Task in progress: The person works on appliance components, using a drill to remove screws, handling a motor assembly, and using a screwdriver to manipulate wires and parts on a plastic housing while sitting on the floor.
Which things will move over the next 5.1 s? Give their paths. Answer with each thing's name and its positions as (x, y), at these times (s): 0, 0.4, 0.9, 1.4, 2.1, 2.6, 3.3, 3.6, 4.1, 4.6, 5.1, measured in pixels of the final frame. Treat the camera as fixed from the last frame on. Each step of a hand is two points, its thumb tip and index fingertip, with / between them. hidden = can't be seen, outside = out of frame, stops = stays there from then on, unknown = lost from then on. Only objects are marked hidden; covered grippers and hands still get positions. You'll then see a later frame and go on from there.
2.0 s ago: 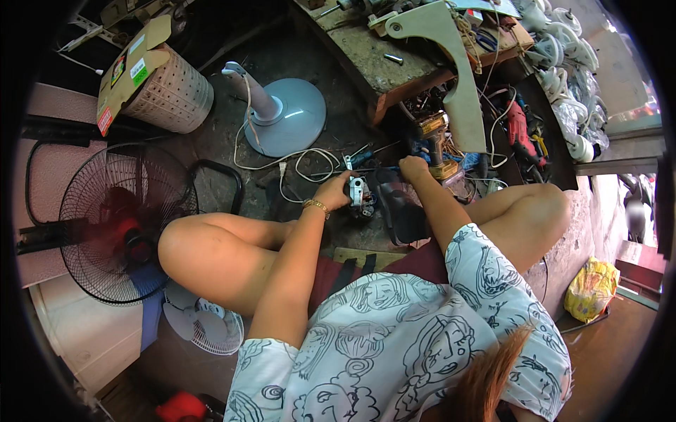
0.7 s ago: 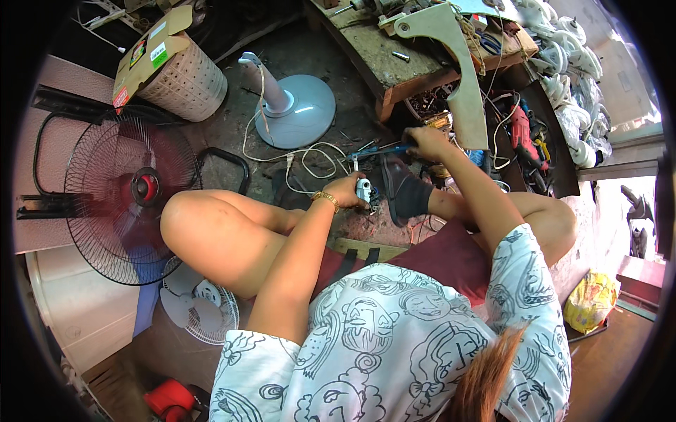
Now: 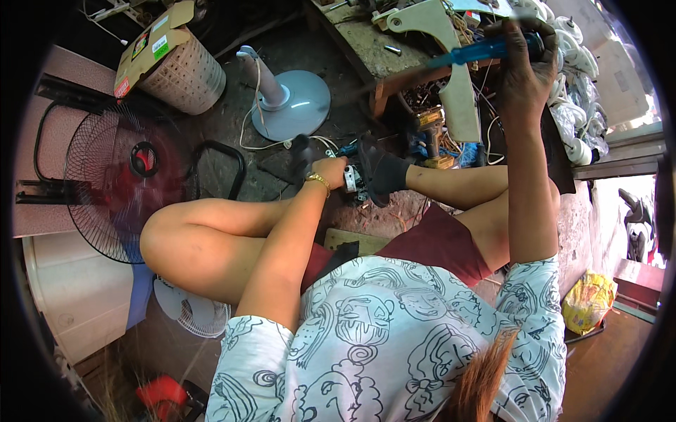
long blue-handled screwdriver: (441, 61) (443, 97) (401, 79) hidden hidden (344, 96) (328, 109) (326, 114) (327, 121) (327, 130) (328, 123)
dark worn fan motor: (356, 185) (360, 177) (354, 169) (354, 169) (354, 169) (354, 169) (354, 169) (354, 169) (354, 169) (354, 169) hidden
cream plastic fan housing: (452, 47) (452, 47) (452, 47) (452, 47) (452, 47) (452, 47) (452, 47) (452, 47) (462, 45) (466, 24) (454, 24)
left hand: (348, 190)/(343, 167) (349, 180)/(354, 162) (328, 142)/(334, 139) (338, 69)/(336, 57) (373, 82)/(378, 46) (376, 106)/(356, 102) (360, 108)/(331, 112) (358, 111)/(328, 118) (361, 115)/(334, 120) (360, 124)/(337, 133) (363, 115)/(340, 125)
right hand: (508, 26)/(514, 23) (532, 48)/(502, 41) (464, 44)/(444, 49) (415, 78)/(398, 88) (362, 75)/(355, 68) (507, 71)/(499, 50) (476, 192)/(479, 188) (484, 189)/(485, 184) (447, 104)/(467, 69) (469, 48)/(471, 37) (450, 44)/(462, 27)

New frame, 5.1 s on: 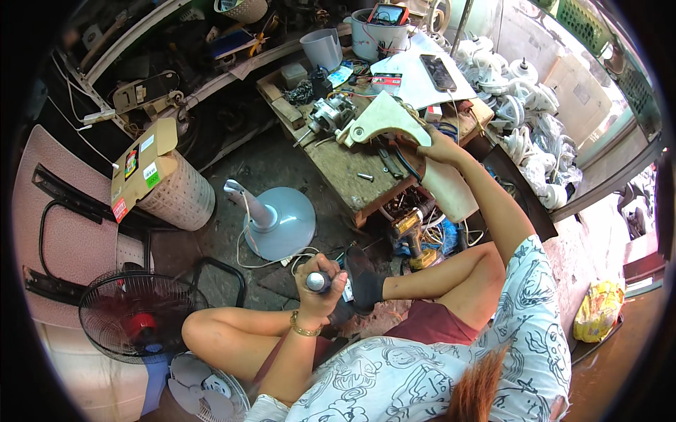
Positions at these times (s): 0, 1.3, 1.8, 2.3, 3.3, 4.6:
long blue-handled screwdriver: (318, 282) (318, 282) (318, 282) (321, 271) (327, 258) (345, 249)
cream plastic fan housing: (415, 137) (382, 183) stops
dark metal hammer: hidden hidden (394, 117) (428, 113) (370, 158) (382, 198)
left hand: (345, 271)/(328, 280) (346, 271)/(327, 279) (345, 270)/(326, 279) (347, 263)/(332, 271) (351, 253)/(340, 262) (371, 241)/(360, 247)
right hand: (414, 152)/(423, 125) (403, 166)/(396, 146) (405, 120)/(408, 109) (449, 112)/(456, 103) (423, 227)/(404, 201) (397, 231)/(393, 206)

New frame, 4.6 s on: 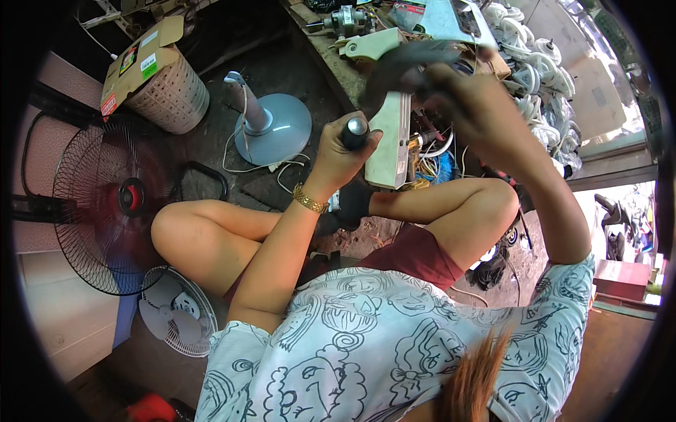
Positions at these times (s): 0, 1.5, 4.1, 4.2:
left hand: (383, 130)/(371, 134) (373, 147)/(373, 123) (354, 160)/(350, 150) (350, 163)/(354, 153)
right hand: (429, 99)/(425, 80) (353, 78)/(346, 110) (373, 98)/(361, 83) (388, 94)/(355, 83)

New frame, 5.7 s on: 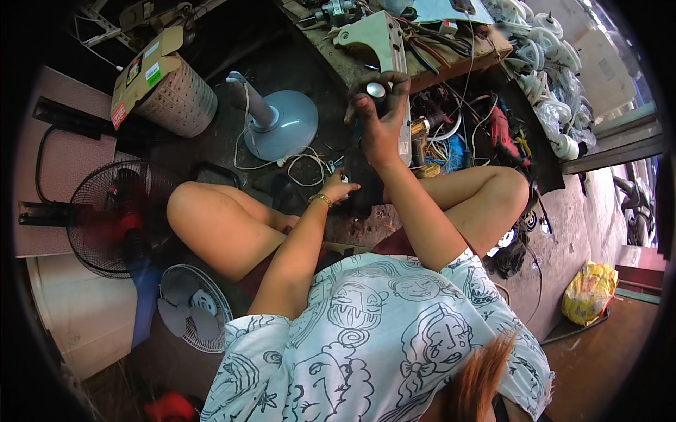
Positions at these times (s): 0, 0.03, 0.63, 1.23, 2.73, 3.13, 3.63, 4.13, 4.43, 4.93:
long blue-handled screwdriver: (371, 105) (372, 102) (334, 95) (331, 119) (322, 111) (330, 116) (339, 92) (306, 74) (313, 108) (330, 112)
small silver gearbox cover with link arm: (344, 180) (345, 180) (343, 182) (339, 181) (337, 183) (338, 181) (335, 180) (291, 160) (290, 153) (288, 152)
left hand: (361, 187)/(346, 173) (360, 187)/(346, 174) (352, 185)/(349, 180) (349, 181)/(346, 179) (349, 184)/(345, 179) (351, 184)/(346, 180) (345, 179)/(343, 174) (289, 160)/(289, 147) (286, 157)/(285, 147) (284, 158)/(289, 152)
right hand: (381, 92)/(369, 77) (376, 95)/(369, 78) (350, 100)/(328, 85) (328, 148)/(333, 146) (338, 137)/(336, 137) (335, 148)/(337, 148) (341, 121)/(331, 121) (313, 90)/(313, 82) (320, 129)/(326, 123) (317, 132)/(326, 116)

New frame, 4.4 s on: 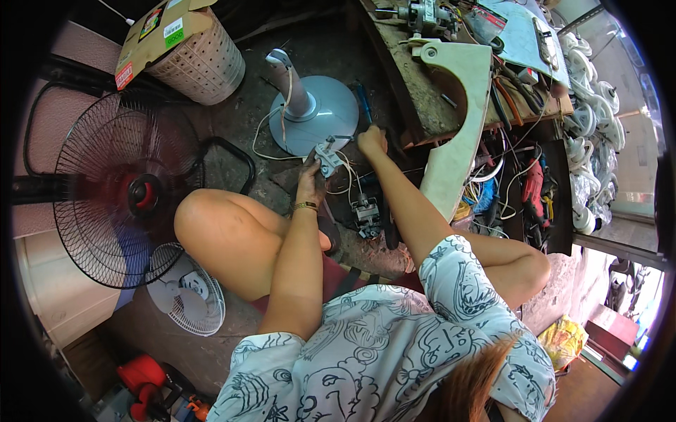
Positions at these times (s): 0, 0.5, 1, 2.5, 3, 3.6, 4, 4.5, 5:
long blue-handled screwdriver: (369, 118) (381, 127) stops
dark worn fan motor: (367, 215) (367, 215) (367, 207) (375, 176) (360, 170) (368, 160) (373, 155) (372, 143) (356, 86)
small silver gearbox cover with link arm: (327, 158) (323, 155) (307, 160) stops
cream plastic fan housing: (472, 114) (472, 114) (472, 114) (472, 114) (456, 114) (485, 126) (537, 117) (532, 93) (530, 93)
silver fan motor with coloured wires: (427, 16) (427, 16) (427, 16) (427, 16) (427, 16) (445, 14) outside (498, 4) outside
left hand: (319, 159)/(319, 145) (315, 156)/(322, 150) (300, 164)/(303, 157) (375, 182)/(371, 150) (355, 157)/(352, 147) (358, 149)/(354, 143) (360, 144)/(358, 139) (362, 134)/(360, 130) (354, 79)/(350, 85)
right hand: (363, 135)/(369, 128) (360, 139)/(373, 123) (356, 223)/(384, 198) (364, 208)/(395, 159) (442, 100)/(484, 92) (483, 118)/(507, 96) (536, 104)/(558, 92) (535, 77)/(544, 76) (530, 77)/(542, 75)

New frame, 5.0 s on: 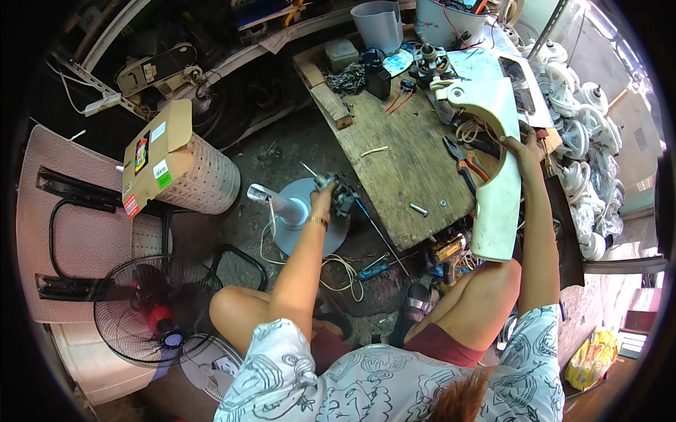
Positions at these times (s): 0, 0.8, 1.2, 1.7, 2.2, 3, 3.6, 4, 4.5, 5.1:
dark worn fan motor: (336, 193) (320, 169) (311, 165) stops
cream plastic fan housing: (505, 156) (501, 154) (494, 136) (504, 188) (504, 188) (504, 188) (504, 188) (504, 188) (516, 184) (495, 164)
shiny silver fan motor with long shaft: hidden hidden hidden hidden hidden outside (422, 9) (402, 203) (363, 161) (326, 69)
left hand: (335, 181)/(333, 186) (322, 159)/(297, 177) (289, 111)/(273, 117) (307, 65)/(293, 67) (306, 68)/(292, 71) (306, 65)/(292, 67) (347, 89)/(327, 78) (357, 237)/(379, 180) (374, 148)/(362, 135) (346, 67)/(314, 66)
right hand: (502, 139)/(516, 125) (498, 152)/(526, 134) (491, 150)/(514, 110) outside outside outside (466, 38)/(475, 16) (392, 241)/(431, 226) (490, 191)/(519, 177) (479, 151)/(500, 141)

